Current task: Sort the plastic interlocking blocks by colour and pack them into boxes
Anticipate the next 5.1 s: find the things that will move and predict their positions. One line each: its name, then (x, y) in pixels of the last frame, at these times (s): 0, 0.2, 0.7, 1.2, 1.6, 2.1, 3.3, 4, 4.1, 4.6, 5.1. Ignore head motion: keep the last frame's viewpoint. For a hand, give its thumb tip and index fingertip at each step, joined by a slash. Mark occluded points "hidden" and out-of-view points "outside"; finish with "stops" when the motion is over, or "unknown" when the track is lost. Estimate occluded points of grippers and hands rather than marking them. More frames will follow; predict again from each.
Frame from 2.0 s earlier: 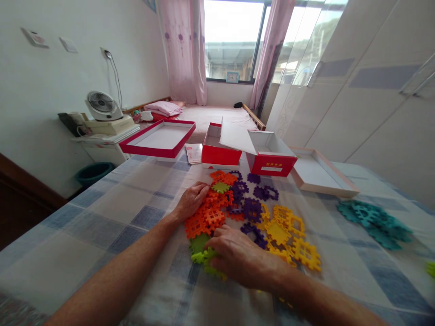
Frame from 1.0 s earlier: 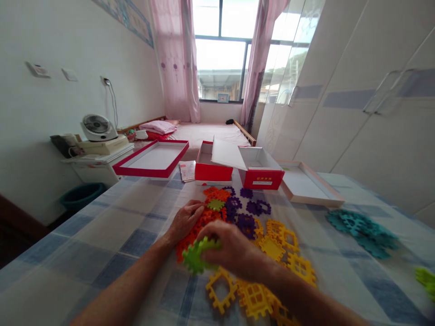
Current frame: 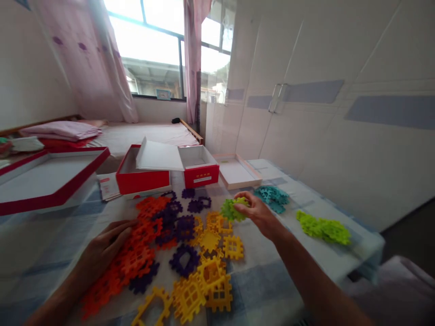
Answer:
bunch of lime green blocks: (233, 209) (292, 218) (313, 237) (307, 228) (311, 225) (315, 221) stops
bunch of purple blocks: (199, 205) (199, 205) (199, 205) (199, 205) (199, 205) (199, 205) (200, 204) (197, 205) (195, 203) (177, 202) (183, 199)
right hand: (236, 204)/(237, 200) (288, 214)/(287, 209) (324, 218)/(331, 216) (294, 233)/(294, 219) (299, 212)/(300, 202) (258, 195)/(261, 189) (204, 203)/(206, 201) (196, 209)/(198, 204) (192, 205)/(194, 203) (183, 206)/(184, 203) (185, 201)/(184, 197)

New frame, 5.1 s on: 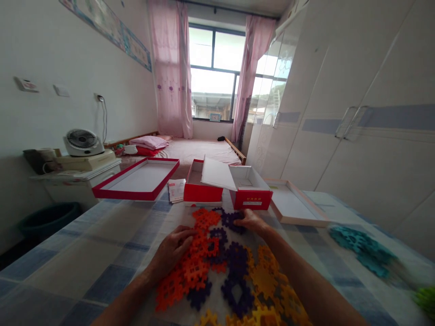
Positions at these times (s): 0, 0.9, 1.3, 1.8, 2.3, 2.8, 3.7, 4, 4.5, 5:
bunch of purple blocks: (235, 220) (352, 277) (364, 299) stops
bunch of purple blocks: (223, 231) (223, 231) (223, 231) (219, 214) (237, 221) (222, 229) (218, 234) (220, 236) (246, 223) (239, 255)
right hand: (234, 223)/(233, 217) (348, 273)/(339, 261) (321, 257)/(313, 244) (221, 217)/(217, 207) (236, 222)/(238, 223) (223, 236)/(224, 231) (223, 237)/(225, 235) (224, 245)/(221, 238) (246, 227)/(241, 225) (242, 256)/(238, 250)

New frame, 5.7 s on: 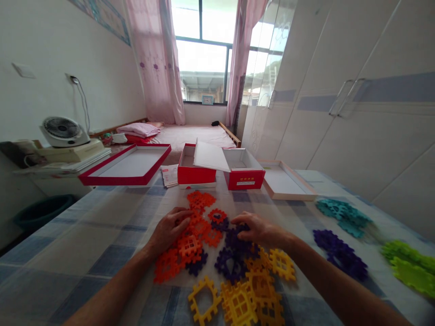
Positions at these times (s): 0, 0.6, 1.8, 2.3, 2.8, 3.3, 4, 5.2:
bunch of purple blocks: (238, 237) (235, 241) (334, 249) (329, 246) (329, 246) (329, 246) (329, 246) hidden
small stack of purple blocks: (220, 224) (220, 224) (220, 224) (220, 224) (229, 221) (227, 262) (226, 267) (325, 252)
right hand: (241, 235)/(231, 224) (241, 245)/(226, 231) (341, 243)/(331, 229) (226, 228)/(226, 215) (230, 231)/(225, 212) (230, 271)/(224, 246) (224, 270)/(224, 256) (327, 253)/(321, 241)

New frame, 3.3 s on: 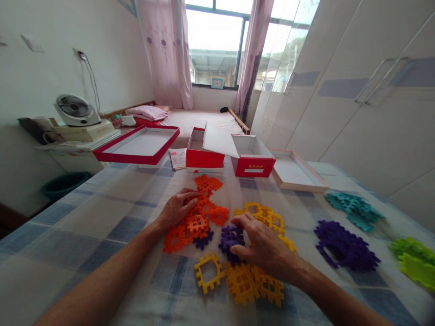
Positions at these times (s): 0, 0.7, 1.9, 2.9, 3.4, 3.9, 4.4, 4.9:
small stack of purple blocks: (232, 240) (231, 244) (330, 240) hidden hidden hidden hidden hidden
purple square block: (203, 239) (203, 239) (203, 239) (203, 239) (205, 232) (251, 216) (375, 264) hidden
left hand: (197, 199)/(202, 196) (197, 199)/(202, 195) (197, 198)/(201, 195) (188, 191)/(193, 186) (190, 192)/(194, 187) (192, 194)/(193, 189) stops
right hand: (234, 248)/(229, 226) (228, 247)/(229, 235) (332, 241)/(328, 230) (204, 244)/(210, 231) (212, 240)/(206, 225) (263, 215)/(257, 211) (379, 256)/(371, 248) (244, 315)/(231, 275)

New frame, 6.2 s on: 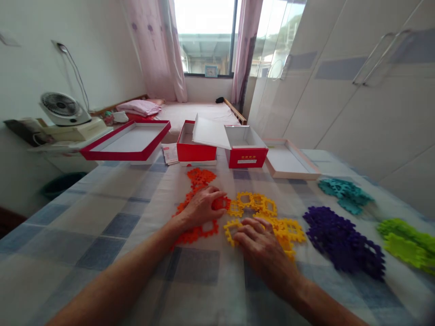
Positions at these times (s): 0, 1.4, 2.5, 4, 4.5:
yellow frame block: (235, 232) (234, 209) hidden hidden hidden
pile of yellow blocks: (264, 225) (256, 199) (269, 191) stops
pile of orange blocks: (200, 208) (199, 204) (194, 209) (230, 223) (242, 223)
left hand: (224, 209)/(228, 195) (223, 212)/(227, 202) (208, 203)/(210, 185) (222, 193)/(221, 183) (222, 199)/(222, 190)
right hand: (240, 241)/(236, 242) (241, 223)/(250, 195) (217, 186)/(218, 174) (225, 272)/(215, 254) (269, 272)/(259, 235)

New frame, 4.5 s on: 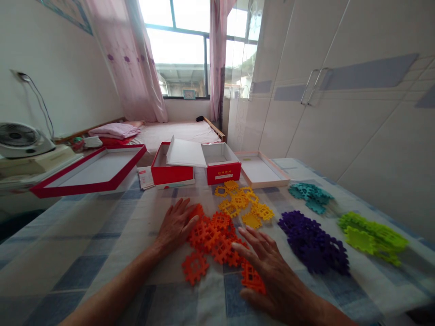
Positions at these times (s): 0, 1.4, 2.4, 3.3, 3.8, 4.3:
pile of orange blocks: (219, 243) (229, 255) (227, 262) (248, 260) stops
left hand: (199, 220)/(200, 209) outside/(216, 246) (213, 244)/(213, 226) (221, 229)/(215, 210) (219, 221)/(215, 207) (226, 219)/(217, 200)
right hand: (248, 293)/(236, 253) (263, 296)/(258, 245) (237, 256)/(235, 230) (264, 225)/(261, 204) (288, 243)/(281, 224) (262, 235)/(265, 209)

